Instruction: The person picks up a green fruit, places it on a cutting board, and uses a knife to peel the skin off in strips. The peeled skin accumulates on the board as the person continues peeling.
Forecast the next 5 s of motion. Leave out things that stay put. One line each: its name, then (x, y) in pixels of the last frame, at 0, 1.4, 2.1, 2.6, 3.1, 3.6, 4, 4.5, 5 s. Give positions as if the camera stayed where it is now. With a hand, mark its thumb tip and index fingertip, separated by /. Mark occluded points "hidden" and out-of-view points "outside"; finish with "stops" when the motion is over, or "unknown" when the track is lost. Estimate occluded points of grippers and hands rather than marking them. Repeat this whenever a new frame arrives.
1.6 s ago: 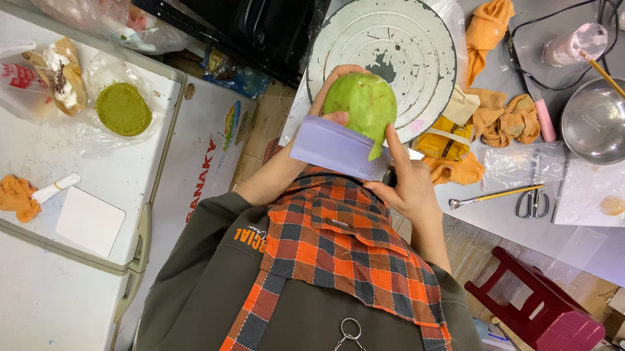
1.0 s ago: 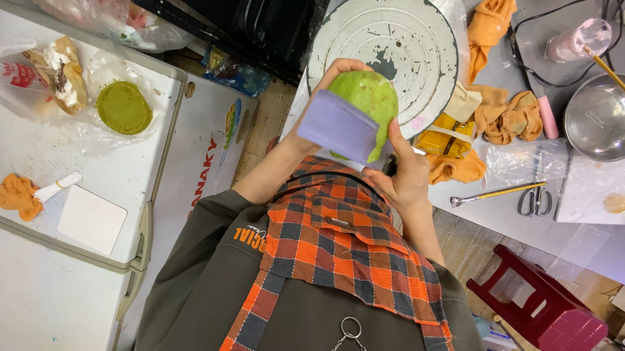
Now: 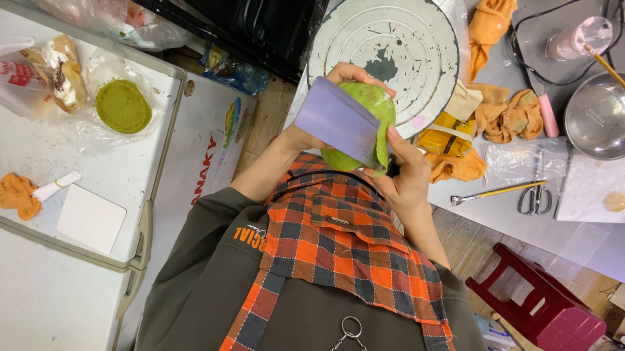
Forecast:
green guava fruit: (359, 123) (359, 110) (349, 125) (358, 127) (345, 136) (338, 152) (333, 126) (307, 118) (332, 115)
steel cleaver knife: (339, 122) (324, 140) (332, 162) (349, 111) (327, 161) (322, 169) (332, 76) (422, 47) (324, 160)
left hand: (345, 135)/(366, 86) (357, 145)/(375, 83) (353, 154)/(373, 95) (361, 161)/(375, 84) (341, 171)/(371, 114) (314, 172)/(367, 135) (313, 164)/(355, 101) (277, 143)/(326, 87) (330, 152)/(347, 89)
right hand: (362, 170)/(393, 131) (369, 174)/(388, 124) (376, 187)/(394, 118) (377, 162)/(406, 109) (379, 193)/(385, 127) (378, 200)/(374, 138) (371, 147)/(376, 108) (427, 111)/(441, 78) (371, 191)/(387, 125)

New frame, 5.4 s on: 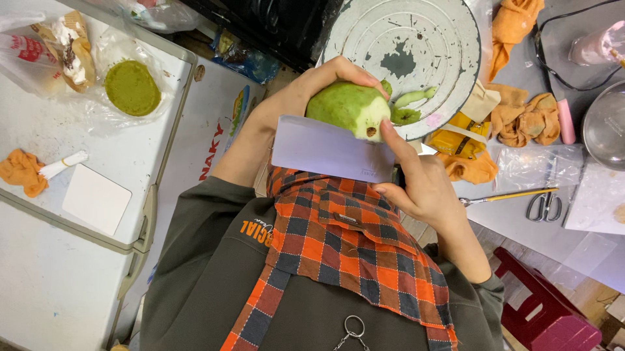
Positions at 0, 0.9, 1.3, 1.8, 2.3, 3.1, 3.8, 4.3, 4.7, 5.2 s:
green guava fruit: (349, 111) (353, 111) (353, 114) (355, 137) (354, 138) (364, 129) (365, 116) (376, 123) (380, 117) (381, 121)
steel cleaver knife: (334, 150) (473, 74) (443, 64) (383, 86) (367, 90) (386, 75) (366, 149) (368, 130) (375, 132) (373, 138)
left hand: (340, 144)/(367, 89) (346, 157)/(368, 75) (345, 157)/(370, 78) (332, 171)/(376, 102) (330, 166)/(368, 102) (342, 157)/(382, 97) (349, 161)/(384, 92) (361, 163)/(397, 89) (364, 163)/(397, 90) (367, 164)/(401, 93)
right hand: (371, 188)/(392, 124) (449, 152)/(430, 113) (443, 130)/(430, 119) (412, 128)/(413, 138) (397, 135)/(405, 140) (406, 126)/(404, 134) (418, 162)/(410, 149) (416, 154)/(417, 141) (423, 151)/(416, 118) (424, 149)/(411, 119)

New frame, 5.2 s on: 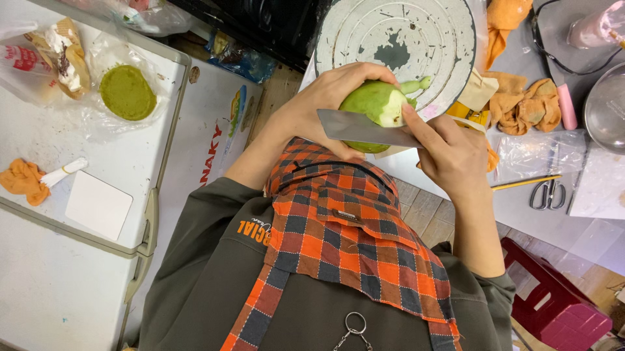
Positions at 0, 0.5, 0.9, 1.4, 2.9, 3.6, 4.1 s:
green guava fruit: (373, 112) (370, 108) (348, 98) (367, 84) (374, 73) (343, 79) (358, 78)
steel cleaver knife: (367, 130) (371, 136) (421, 62) (420, 112) (346, 115) (375, 77) (334, 124)
left hand: (362, 157)/(391, 82) (363, 151)/(385, 79) (340, 110)/(351, 63) (339, 70)/(372, 65) (352, 94)/(371, 89) (316, 74)/(351, 73) (335, 81)/(370, 79)
right hand: (420, 138)/(405, 109) (428, 138)/(412, 116) (425, 109)/(434, 85) (425, 148)/(408, 124) (369, 148)/(401, 112) (389, 123)/(433, 70) (366, 152)/(389, 96)

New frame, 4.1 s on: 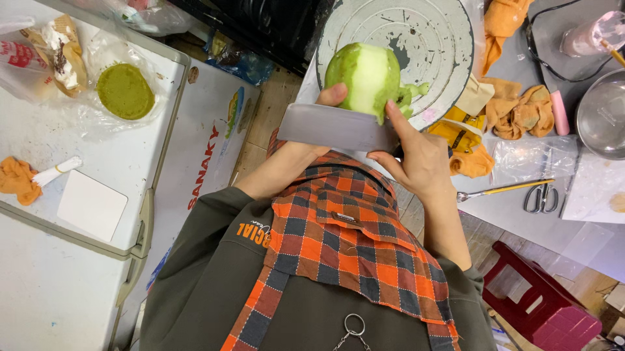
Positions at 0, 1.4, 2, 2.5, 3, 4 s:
green guava fruit: (362, 83) (367, 117) (328, 91) (323, 88) (337, 86) (354, 91)
steel cleaver knife: (337, 128) (399, 96) (386, 53) (388, 53) (329, 130) (332, 124)
left hand: (340, 86)/(374, 84) (354, 136)/(372, 81) (306, 95)/(338, 81) (296, 90)/(341, 78) (311, 100)/(350, 67) (332, 106)/(361, 75)
right hand: (367, 157)/(393, 102) (416, 151)/(437, 98) (396, 112)/(439, 56) (395, 111)/(425, 65) (359, 158)/(395, 95) (362, 160)/(388, 103)

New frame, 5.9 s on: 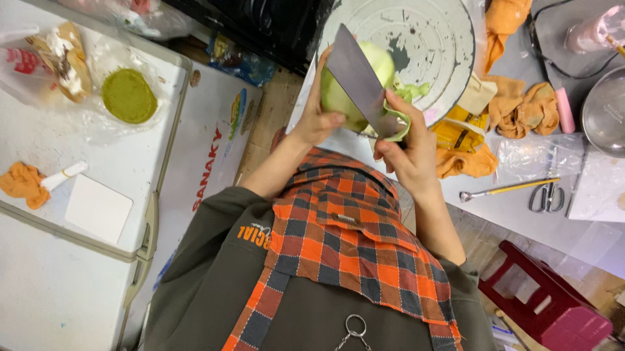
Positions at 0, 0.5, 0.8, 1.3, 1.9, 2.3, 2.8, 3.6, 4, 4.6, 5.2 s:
green guava fruit: (356, 85) (346, 77) (360, 77) (361, 76) (362, 73) (363, 77) (348, 84) (354, 77) (358, 81) stops
steel cleaver knife: (359, 78) (440, 46) (329, 121) (327, 117) (331, 106) (327, 97) (419, 55) (330, 99) (326, 125) (324, 133) (336, 137)
left hand: (345, 114)/(339, 38) (313, 73)/(352, 57) (329, 73)/(366, 73) (334, 73)/(358, 65) (345, 87)/(336, 53) (329, 95)/(339, 66) (325, 89)/(333, 49) (323, 80)/(353, 74) (327, 74)/(374, 63) (333, 77)/(379, 71) (328, 99)/(356, 75)
right hand: (378, 140)/(394, 95) (415, 105)/(437, 70) (358, 154)/(391, 100) (359, 150)/(376, 106) (360, 152)/(392, 102) (358, 149)/(402, 91) (410, 109)/(445, 63) (361, 147)/(382, 92) (359, 161)/(379, 101) (360, 166)/(374, 115) (367, 166)/(397, 100)

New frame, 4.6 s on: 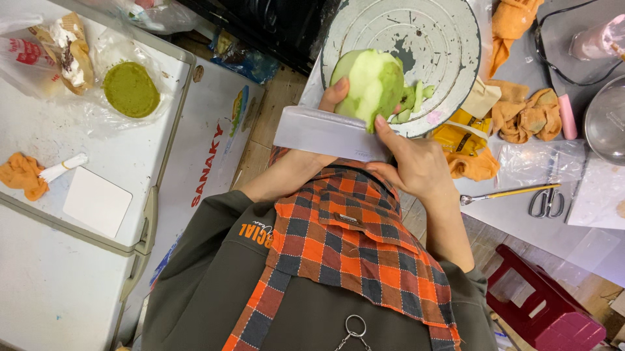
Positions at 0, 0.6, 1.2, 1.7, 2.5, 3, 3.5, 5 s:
green guava fruit: (367, 88) (371, 86) (381, 82) (381, 91) (360, 107) (354, 108) (369, 98) (362, 85)
steel cleaver knife: (330, 135) (342, 138) (350, 114) (350, 119) (377, 78) (358, 79) (368, 52) (335, 85)
left hand: (342, 79)/(387, 74) (336, 100)/(364, 78) (355, 81)/(377, 81) (355, 95)/(380, 95) (360, 142)/(347, 63) (341, 135)/(355, 68) (349, 95)/(368, 68) (369, 113)/(354, 63)
right hand: (365, 168)/(381, 118) (372, 168)/(404, 104) (375, 157)/(411, 101) (382, 160)/(417, 96) (394, 150)/(406, 100) (381, 141)/(405, 90) (399, 132)/(410, 70) (377, 130)/(381, 75)

